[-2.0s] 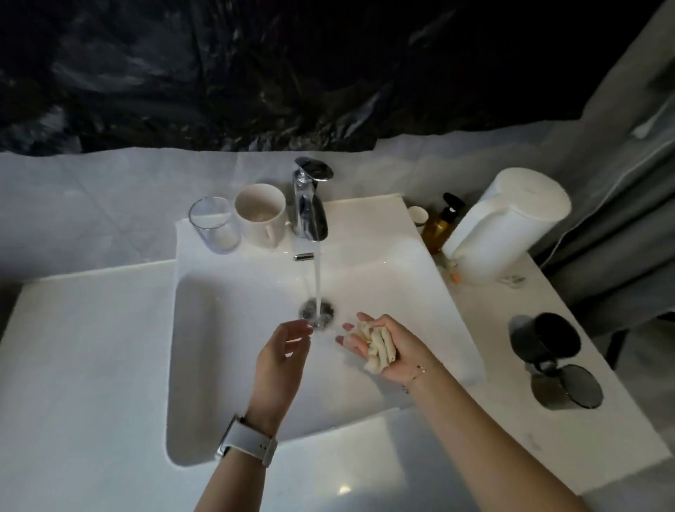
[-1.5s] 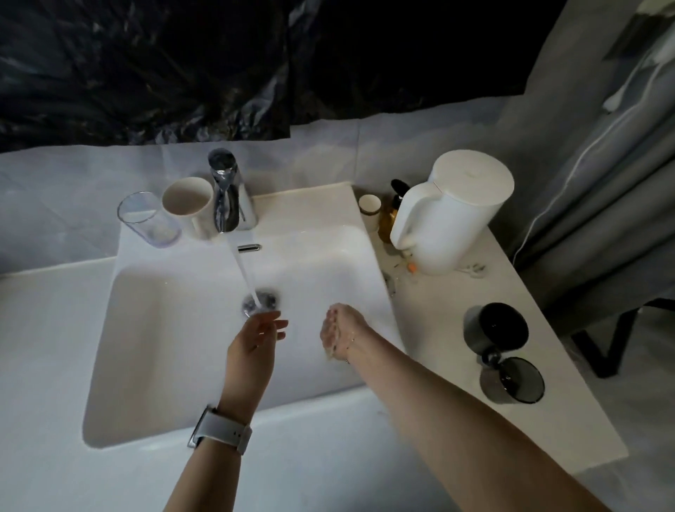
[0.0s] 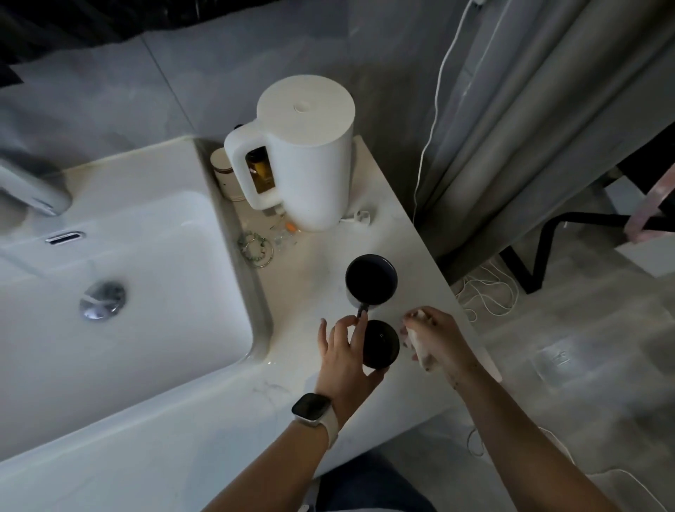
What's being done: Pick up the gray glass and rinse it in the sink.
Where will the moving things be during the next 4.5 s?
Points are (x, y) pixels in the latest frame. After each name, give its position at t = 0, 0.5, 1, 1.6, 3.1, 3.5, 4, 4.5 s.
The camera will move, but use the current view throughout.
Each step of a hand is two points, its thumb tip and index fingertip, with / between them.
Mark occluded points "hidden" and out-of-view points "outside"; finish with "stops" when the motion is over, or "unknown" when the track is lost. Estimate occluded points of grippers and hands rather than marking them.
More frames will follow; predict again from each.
gray glass tumbler: (377, 344) (304, 322) (126, 285) (64, 275) (77, 281) (66, 280) (78, 285) (72, 279)
cream cleaning cloth: (420, 341) (369, 319) (185, 301) (122, 283) (48, 276) (59, 278) (62, 266) (79, 276)
left hand: (387, 371)/(363, 317) (328, 346)/(287, 299) (130, 298)/(106, 268) (56, 286)/(52, 259) (17, 263)/(75, 262) (15, 253)/(30, 266) (11, 269)/(61, 273) (15, 256)/(45, 266)
right hand: (401, 321)/(401, 327) (347, 301)/(343, 301) (150, 278)/(145, 278) (122, 265)/(125, 277) (70, 275)/(61, 283) (53, 270)/(38, 268) (76, 267)/(55, 251) (81, 286)/(72, 285)

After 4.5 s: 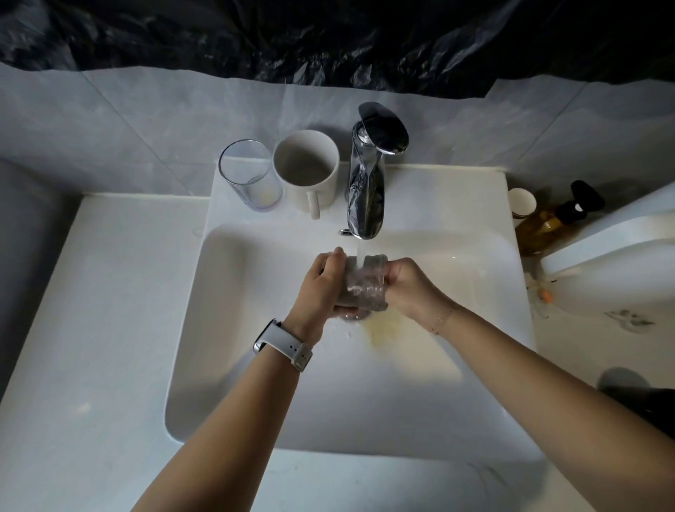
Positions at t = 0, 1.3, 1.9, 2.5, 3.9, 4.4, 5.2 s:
gray glass tumbler: (362, 283) (352, 278) (354, 281) (360, 271) (361, 291) (358, 305) (336, 280)
cream cleaning cloth: (369, 283) (392, 288) (365, 282) (422, 298) (381, 282) (353, 265) (360, 285)
left hand: (341, 250)/(355, 266) (333, 243)/(343, 255) (332, 244)/(339, 256) (330, 251)/(358, 260) (350, 249)/(386, 270) (341, 260)/(374, 273) (316, 249)/(351, 273)
right hand: (367, 292)/(361, 289) (402, 294)/(385, 279) (370, 293)/(356, 278) (427, 275)/(414, 287) (373, 277)/(372, 261) (356, 272)/(350, 257) (352, 290)/(349, 285)

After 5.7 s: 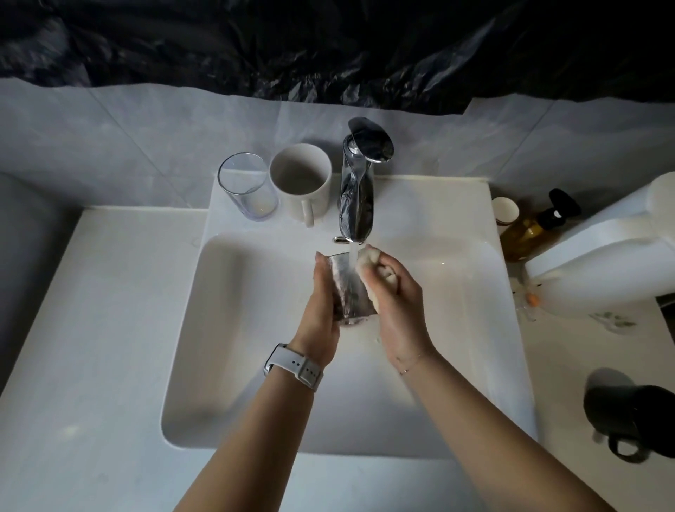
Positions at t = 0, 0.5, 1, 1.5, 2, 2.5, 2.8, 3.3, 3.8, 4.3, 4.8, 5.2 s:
gray glass tumbler: (349, 287) (349, 306) (335, 284) (348, 294) (342, 280) (359, 293) (343, 292) (356, 296) (342, 289) (350, 287) (335, 296) (349, 280)
cream cleaning cloth: (377, 269) (360, 272) (346, 289) (351, 257) (371, 273) (386, 269) (361, 277) (368, 262) (358, 290) (376, 301) (358, 272) (410, 271)
left hand: (321, 259)/(363, 266) (333, 259)/(371, 277) (322, 255)/(358, 277) (333, 247)/(372, 270) (314, 238)/(365, 258) (326, 261)/(372, 272) (321, 253)/(357, 269) (330, 254)/(373, 268) (321, 255)/(365, 272) (331, 250)/(385, 272) (313, 269)/(352, 271) (368, 303)/(343, 257)
right hand: (363, 262)/(360, 259) (353, 270)/(352, 254) (341, 282)/(336, 261) (347, 258)/(341, 246) (359, 269)/(351, 264) (378, 265)/(365, 263) (350, 272)/(347, 263) (362, 262)/(359, 252) (355, 287)/(351, 275) (371, 300)/(372, 276) (354, 275)/(349, 258) (399, 263)/(400, 244)

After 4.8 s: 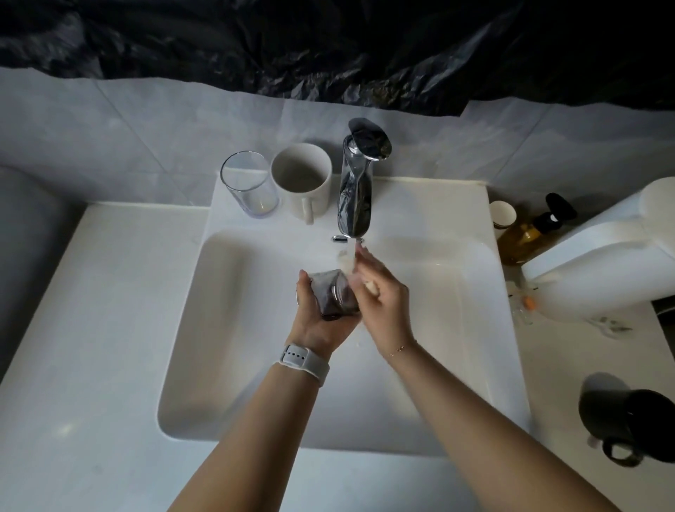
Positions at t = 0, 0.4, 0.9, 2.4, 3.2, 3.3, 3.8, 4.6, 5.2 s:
gray glass tumbler: (332, 293) (346, 279) (359, 274) (360, 280) (351, 286) (351, 290) (349, 301) (332, 287) (335, 280)
cream cleaning cloth: (355, 270) (406, 270) (386, 258) (384, 288) (357, 288) (357, 288) (394, 300) (335, 281) (361, 282)
left hand: (311, 266)/(350, 269) (364, 301)/(340, 256) (375, 301)/(352, 264) (348, 265)/(377, 273) (334, 257)/(342, 263) (335, 260)/(347, 272) (331, 279)/(345, 287) (317, 258)/(342, 292) (325, 273)/(320, 257)
right hand: (352, 273)/(347, 256) (395, 261)/(397, 243) (366, 263)/(367, 256) (380, 294)/(367, 270) (348, 294)/(332, 279) (359, 307)/(340, 283) (398, 301)/(387, 285) (312, 286)/(311, 271) (372, 256)/(365, 273)

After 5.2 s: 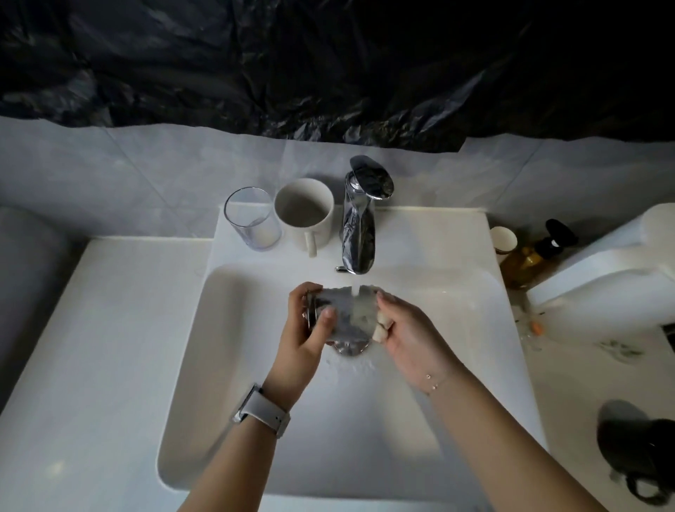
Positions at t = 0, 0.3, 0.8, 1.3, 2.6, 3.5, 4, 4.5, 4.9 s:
gray glass tumbler: (342, 314) (347, 318) (345, 329) (348, 330) (348, 311) (360, 341) (344, 320) (342, 305) (343, 321)
cream cleaning cloth: (368, 315) (365, 309) (377, 314) (351, 320) (377, 337) (378, 323) (378, 315) (408, 310) (400, 317)
left hand: (331, 307)/(325, 290) (334, 301)/(343, 296) (321, 312)/(344, 325) (324, 304)/(335, 309) (346, 344)/(341, 289) (352, 310)/(376, 314) (328, 295)/(359, 303) (348, 294)/(368, 294) (363, 323)/(352, 304)
right hand: (377, 288)/(371, 305) (345, 300)/(344, 304) (377, 318)/(364, 297) (350, 318)/(337, 313) (374, 313)/(390, 326) (351, 304)/(339, 293) (373, 314)/(362, 300) (411, 301)/(402, 289) (394, 308)/(396, 287)

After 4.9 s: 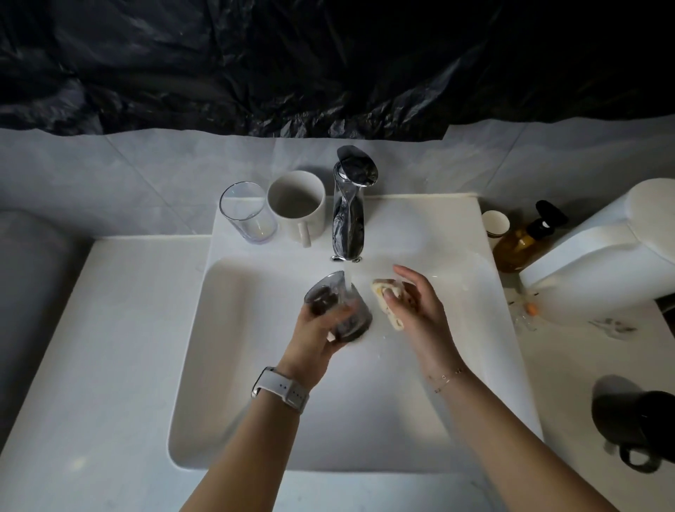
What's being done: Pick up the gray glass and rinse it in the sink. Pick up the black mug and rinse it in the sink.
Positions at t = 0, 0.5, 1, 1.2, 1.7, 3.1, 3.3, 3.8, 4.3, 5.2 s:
gray glass tumbler: (339, 307) (334, 304) (342, 296) (329, 295) (348, 309) (416, 221) (407, 217) (401, 207) stops
cream cleaning cloth: (392, 301) (359, 299) (351, 306) (363, 294) (416, 316) (485, 309) (479, 312) (475, 316) (568, 392) outside
left hand: (357, 309)/(347, 291) (362, 326)/(333, 281) (350, 320)/(336, 272) (343, 317)/(326, 271) (364, 296)/(358, 304) (443, 236)/(401, 209) (431, 233)/(394, 205) (426, 228)/(373, 205) (464, 369)/(470, 350) (661, 466)/(671, 487)
right hand: (386, 293)/(388, 273) (362, 304)/(352, 283) (342, 303)/(341, 300) (366, 287)/(356, 287) (398, 301)/(409, 302) (460, 301)/(450, 293) (450, 299)/(461, 302) (450, 303)/(457, 309) (569, 353)/(560, 374) outside

